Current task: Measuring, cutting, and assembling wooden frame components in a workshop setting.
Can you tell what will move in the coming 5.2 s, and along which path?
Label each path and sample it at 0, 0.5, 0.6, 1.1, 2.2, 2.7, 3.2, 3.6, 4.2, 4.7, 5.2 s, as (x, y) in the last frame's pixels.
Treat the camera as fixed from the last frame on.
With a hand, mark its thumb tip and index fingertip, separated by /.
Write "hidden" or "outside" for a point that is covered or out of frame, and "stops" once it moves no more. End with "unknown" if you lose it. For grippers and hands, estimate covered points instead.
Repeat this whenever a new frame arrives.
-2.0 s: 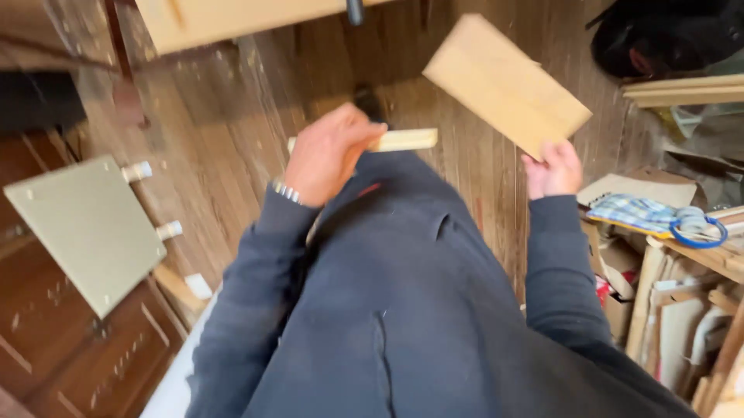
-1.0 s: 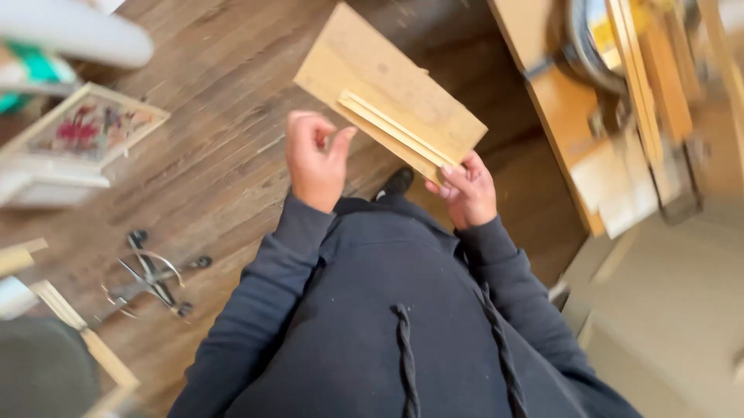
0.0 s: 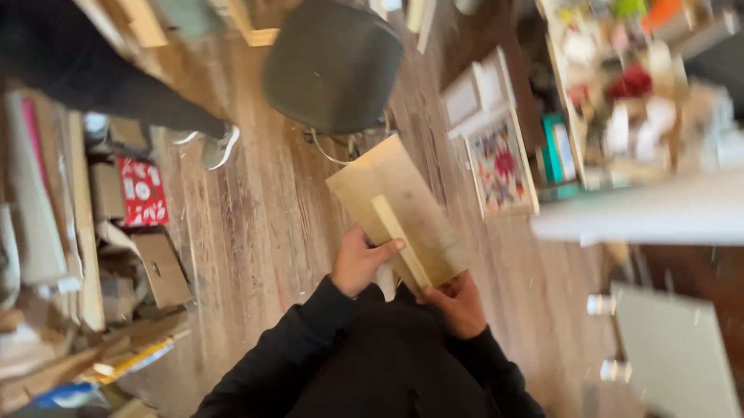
rectangular brown MDF board: (398, 212) (295, 131) (247, 92) outside hidden hidden outside outside outside (293, 244) outside
short pale wood molding strip: (401, 243) (317, 157) (268, 118) (159, 14) hidden hidden outside outside outside (313, 234) (388, 417)
orange spring clamp: hidden hidden hidden hidden hidden hidden hidden outside outside (379, 126) (387, 288)
left hand: (401, 247)/(399, 229) (305, 148)/(297, 135) (268, 120)/(262, 107) (156, 13)/(163, 10) unknown
right hand: (432, 290)/(439, 260) (364, 174)/(361, 160) (337, 155)/(330, 136) (331, 55)/(340, 37) unknown

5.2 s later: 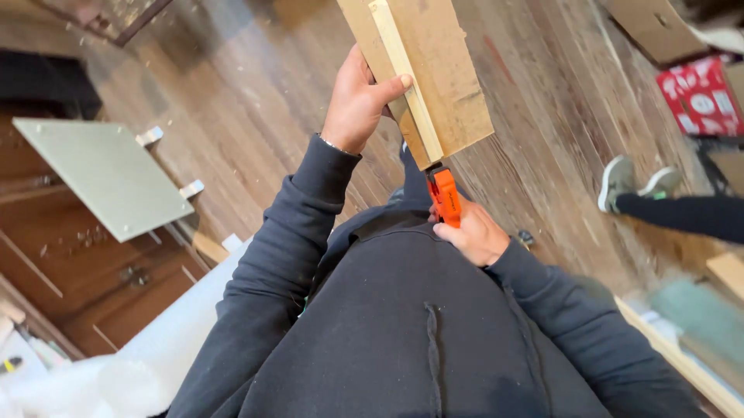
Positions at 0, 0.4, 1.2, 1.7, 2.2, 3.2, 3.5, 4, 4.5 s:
rectangular brown MDF board: (418, 60) outside outside outside outside outside outside outside outside
short pale wood molding strip: (407, 81) outside outside outside outside outside outside outside outside
orange spring clamp: (444, 197) (402, 69) (333, 5) outside outside outside outside outside outside
left hand: (405, 77)/(394, 35) outside outside outside outside outside outside outside outside
right hand: (439, 228)/(435, 209) (402, 98)/(398, 82) (337, 39)/(336, 26) (313, 23)/(312, 10) (254, 16)/outside outside outside outside outside

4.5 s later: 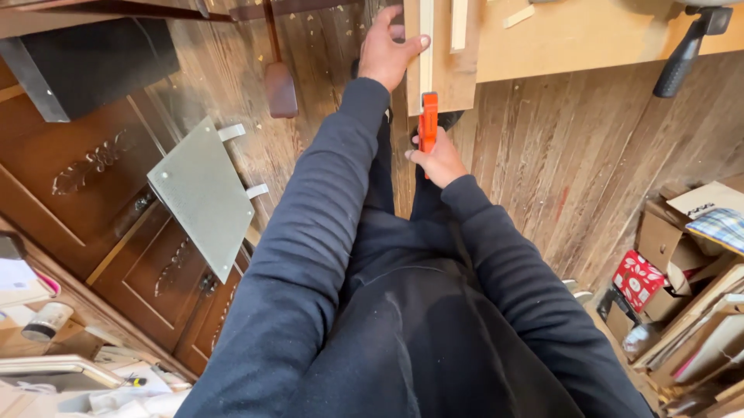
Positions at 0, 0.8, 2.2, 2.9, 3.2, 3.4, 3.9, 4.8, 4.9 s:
rectangular brown MDF board: (442, 41) (444, 34) (451, 48) (453, 54) (451, 57) (451, 55) (453, 56) hidden hidden
short pale wood molding strip: (427, 41) (426, 40) (429, 60) (430, 66) (429, 68) (428, 66) (427, 66) hidden hidden
orange spring clamp: (428, 122) (421, 127) (432, 150) (427, 113) (426, 111) (426, 109) (428, 106) (426, 133) (435, 156)
left hand: (426, 39)/(402, 4) (425, 26)/(396, 2) (438, 23)/(422, 28) (441, 30)/(429, 27) stops
right hand: (410, 149)/(419, 131) (412, 149)/(415, 139) (429, 172)/(432, 164) (420, 138)/(421, 127) (420, 133)/(422, 126) (420, 131)/(422, 123) (421, 127)/(423, 120) (423, 152)/(425, 146) (431, 175)/(434, 167)

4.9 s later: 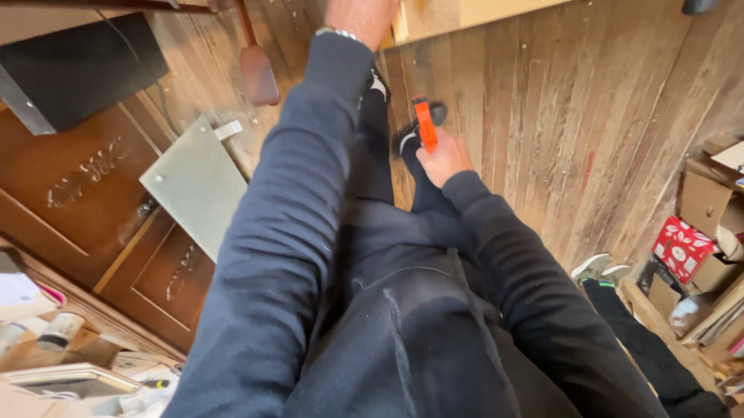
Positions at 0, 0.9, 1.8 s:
orange spring clamp: (425, 124) (508, 212) (497, 154)
right hand: (423, 146)/(426, 137) (495, 228)/(498, 223) (485, 183)/(486, 170)

